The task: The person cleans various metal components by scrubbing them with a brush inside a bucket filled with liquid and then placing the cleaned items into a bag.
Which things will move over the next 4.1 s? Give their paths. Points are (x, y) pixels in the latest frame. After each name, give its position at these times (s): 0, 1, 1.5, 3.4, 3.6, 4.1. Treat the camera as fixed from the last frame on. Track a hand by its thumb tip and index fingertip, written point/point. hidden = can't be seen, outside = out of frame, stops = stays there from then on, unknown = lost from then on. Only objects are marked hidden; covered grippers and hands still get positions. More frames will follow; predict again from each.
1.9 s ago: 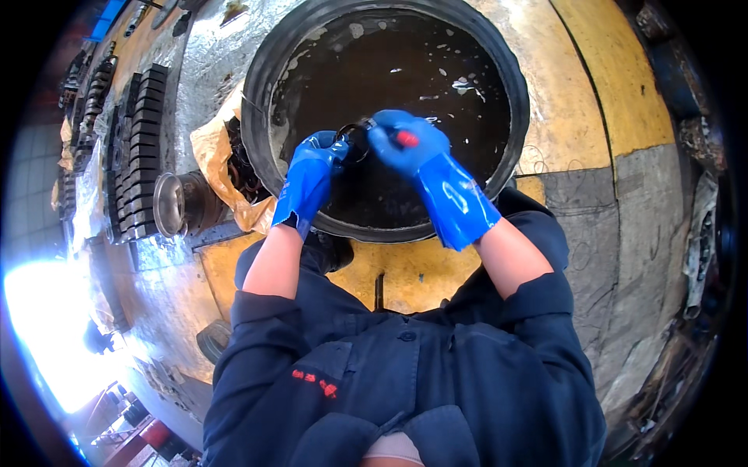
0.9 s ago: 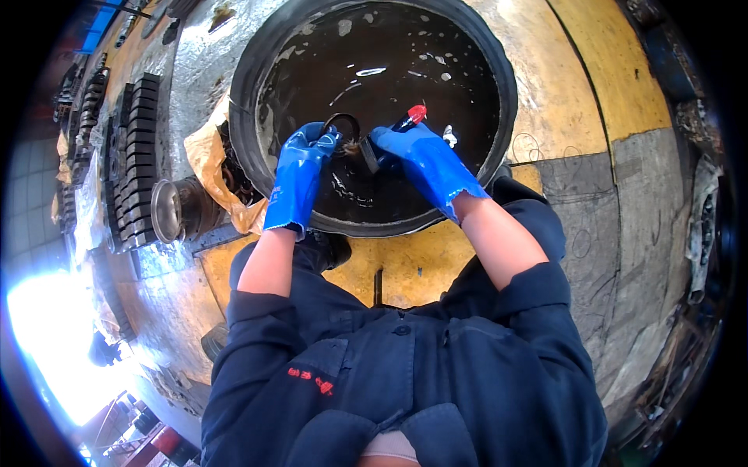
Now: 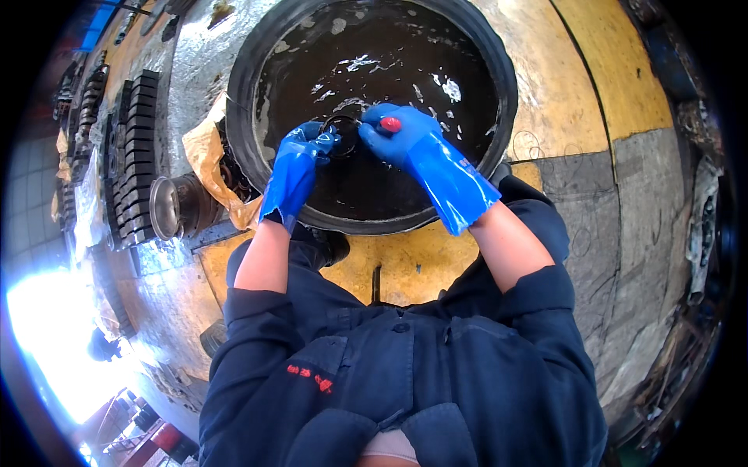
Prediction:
dark metal ring: (340, 137) (351, 119) (363, 148) (338, 134) (339, 129) (339, 121)
left hand: (332, 135)/(334, 129) (332, 121)/(337, 114) (361, 151)/(361, 137) (334, 124)/(343, 122) (334, 123)/(339, 123) (332, 121)/(331, 116)
right hand: (359, 130)/(360, 121) (364, 131)/(373, 142) (386, 144)/(385, 141) (351, 128)/(353, 121) (369, 124)/(375, 121) (381, 116)/(376, 134)

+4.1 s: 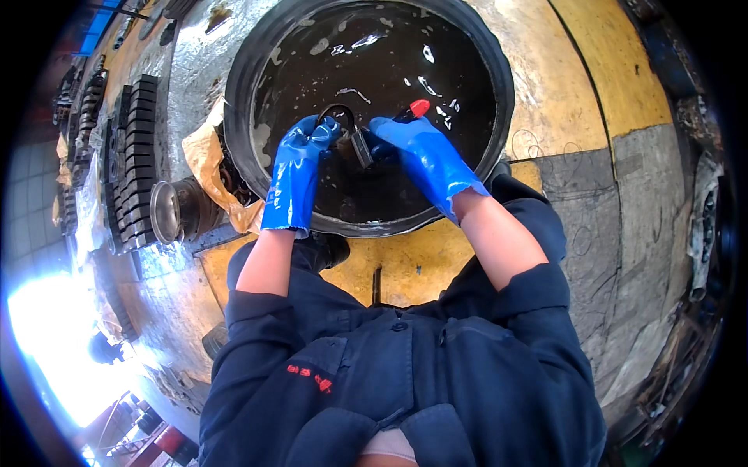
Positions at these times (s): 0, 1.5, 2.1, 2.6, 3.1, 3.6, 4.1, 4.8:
paintbrush with red-tipped handle: (380, 135) (383, 117) (383, 120) (356, 145) (385, 135) (375, 136) (377, 114) (383, 109)
dark metal ring: (337, 124) (341, 128) (328, 124) (336, 126) (352, 120) (349, 131) (326, 121) (341, 129)
left hand: (330, 124)/(329, 119) (335, 127)/(342, 125) (327, 122)/(328, 120) (332, 122)/(337, 123) (330, 120)/(343, 116) (342, 129)/(358, 131) (314, 133)/(328, 125) (337, 135)/(335, 124)
right hand: (378, 119)/(374, 137) (372, 111)/(375, 114) (365, 123)/(369, 130) (350, 151)/(357, 146) (367, 122)/(375, 133) (369, 149)/(368, 140) (368, 112)/(366, 115) (378, 103)/(375, 108)

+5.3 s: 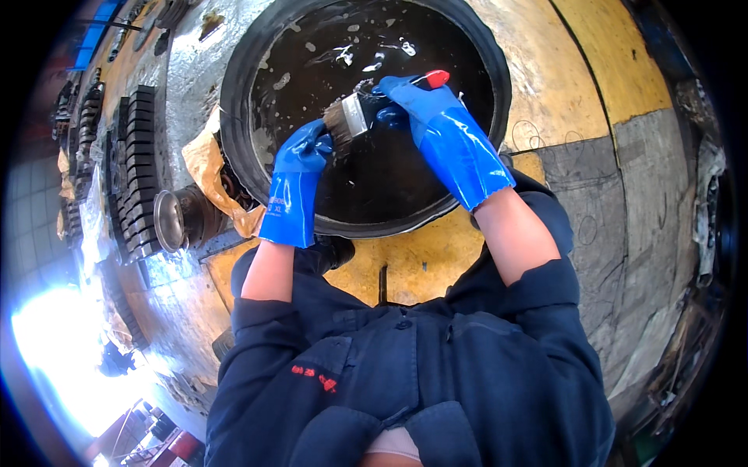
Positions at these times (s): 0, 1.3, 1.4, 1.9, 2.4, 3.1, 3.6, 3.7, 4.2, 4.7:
paintbrush with red-tipped handle: (379, 103) (427, 173) (425, 173) (435, 161) (431, 164) (413, 167) (406, 168) (393, 167) (397, 165) (405, 152)
dark metal ring: (333, 138) (315, 104) (311, 122) hidden hidden hidden hidden hidden hidden hidden
left hand: (323, 135)/(322, 121) (305, 113)/(315, 103) (305, 115)/(312, 105) (198, 150)/(181, 146) (334, 125)/(324, 108) (386, 181)/(383, 156) (352, 178)/(358, 165) (343, 183)/(347, 165) (344, 185)/(354, 171) (338, 149)/(341, 146)
right hand: (381, 84)/(377, 84) (413, 164)/(419, 163) (413, 162)/(422, 160) (419, 158)/(428, 154) (416, 158)/(426, 154) (404, 164)/(415, 161) (398, 169)/(408, 163) (393, 167)/(403, 162) (397, 166)/(406, 160) (397, 155)/(404, 150)

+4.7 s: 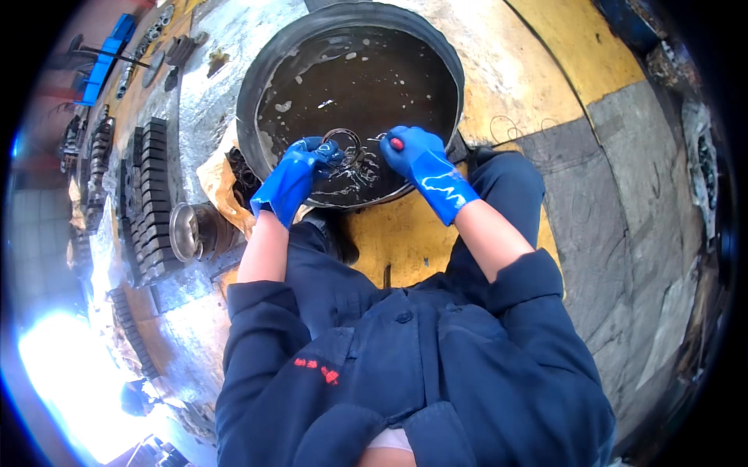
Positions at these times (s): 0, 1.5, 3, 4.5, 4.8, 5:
paintbrush with red-tipped handle: (389, 141) (366, 134) (369, 131) (358, 119) (357, 118) (364, 131)
copper-brown metal ring: (341, 148) (328, 136) (321, 128) (328, 138) stops
left hand: (334, 144)/(337, 144) (323, 133)/(323, 133) (316, 129)/(316, 126) (323, 133)/(331, 134) stops
right hand: (382, 143)/(388, 140) (356, 130)/(368, 136) (359, 124)/(366, 136) (344, 121)/(350, 122) (346, 117)/(355, 120) (359, 120)/(365, 133)

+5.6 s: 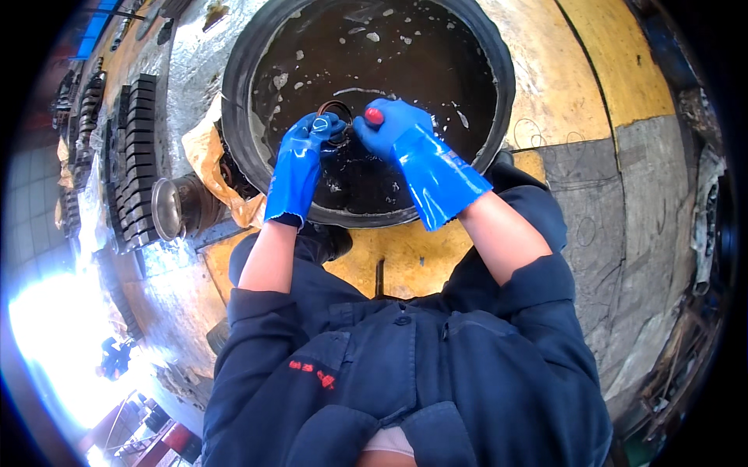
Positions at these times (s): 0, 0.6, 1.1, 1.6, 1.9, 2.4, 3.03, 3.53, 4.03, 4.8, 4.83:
paintbrush with red-tipped handle: (368, 119) (378, 112) (379, 115) (377, 127) (378, 118) (365, 112) (360, 104) (378, 129) (368, 115) (387, 117) (386, 117)
copper-brown metal ring: (334, 123) (333, 128) (337, 119) (338, 106) (352, 124) (332, 127) (332, 120) stops
left hand: (326, 119)/(336, 118) (325, 122)/(335, 122) (334, 118)/(337, 117) (317, 111)/(332, 105) (349, 128)/(348, 103) (325, 123)/(335, 124) (325, 119)/(332, 122) stops
right hand: (350, 127)/(365, 125) (375, 119)/(383, 117) (371, 106)/(375, 118) (357, 121)/(367, 130) (376, 141)/(381, 133) (354, 117)/(355, 107) (351, 106)/(349, 96) (379, 113)/(377, 124) (352, 118)/(357, 116) (372, 112)/(381, 121) (371, 111)/(381, 120)

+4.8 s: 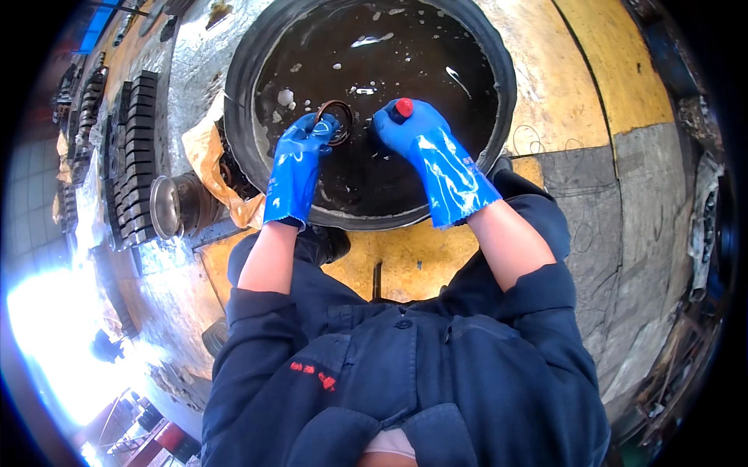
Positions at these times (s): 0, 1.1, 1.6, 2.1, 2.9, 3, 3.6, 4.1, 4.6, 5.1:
paintbrush with red-tipped handle: (389, 120) (363, 129) (388, 123) (376, 131) (364, 123) (358, 136) (360, 115) (378, 106) (392, 112) (383, 129)
copper-brown metal ring: (334, 123) (341, 124) (352, 114) (351, 126) (324, 117) (326, 118) (325, 128) (335, 126) (329, 108) (353, 115)
left hand: (332, 120)/(333, 118) (338, 120)/(342, 120) (331, 116)/(341, 111) (340, 125)/(355, 126) (314, 129)/(328, 121) (315, 127)/(329, 121) (333, 134)/(338, 128) (334, 134)/(328, 118) (320, 117)/(326, 109) (346, 125)/(341, 102)
right hand: (375, 114)/(384, 123) (359, 132)/(364, 123) (364, 116)/(371, 127) (371, 142)/(367, 131) (355, 131)/(352, 122) (354, 135)/(351, 125) (353, 109)/(345, 106) (364, 97)/(358, 100) (401, 98)/(390, 104) (369, 133)/(380, 128)

